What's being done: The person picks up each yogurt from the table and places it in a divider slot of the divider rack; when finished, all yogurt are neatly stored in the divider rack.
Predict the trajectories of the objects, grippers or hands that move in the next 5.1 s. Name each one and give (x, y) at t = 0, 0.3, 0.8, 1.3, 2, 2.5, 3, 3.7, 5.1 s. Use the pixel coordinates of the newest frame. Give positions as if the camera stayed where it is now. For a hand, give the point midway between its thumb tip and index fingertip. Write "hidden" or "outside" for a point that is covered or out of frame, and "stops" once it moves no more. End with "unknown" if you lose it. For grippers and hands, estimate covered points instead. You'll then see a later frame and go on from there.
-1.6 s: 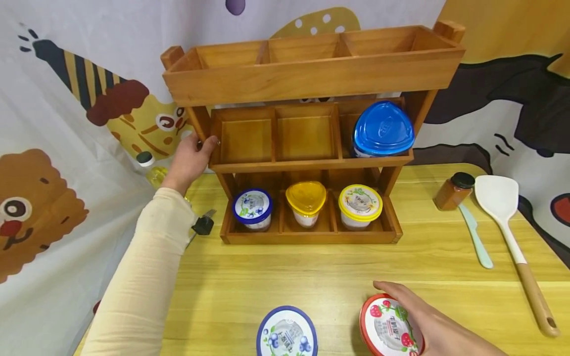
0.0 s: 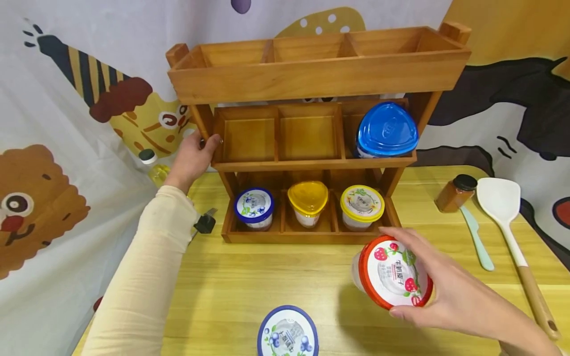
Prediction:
strawberry yogurt cup with red-rimmed lid: (394, 273) (382, 243) (348, 189) (323, 154) (316, 133) (307, 133) (301, 133) stops
right hand: (386, 268) (375, 240) (341, 186) (319, 148) (315, 127) (304, 126) (298, 124) (295, 120) (292, 227)

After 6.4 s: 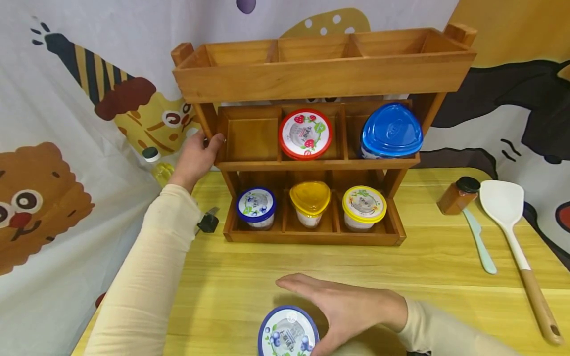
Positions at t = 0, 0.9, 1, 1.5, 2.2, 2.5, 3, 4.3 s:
blueberry yogurt cup with blue-rimmed lid: (289, 335) (288, 336) (287, 336) (291, 310) (293, 249) (283, 224) (259, 187) (238, 131)
right hand: (290, 320) (288, 340) (288, 341) (294, 310) (298, 251) (287, 224) (265, 187) (242, 131)

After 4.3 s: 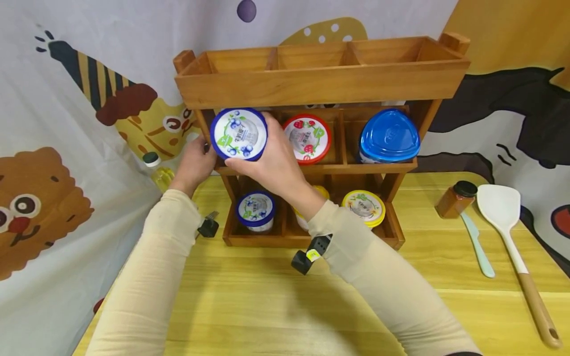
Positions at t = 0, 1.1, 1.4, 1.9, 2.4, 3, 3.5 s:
right hand: (243, 135) (244, 139) (245, 139) (243, 132) (253, 139) (304, 168) (341, 208)

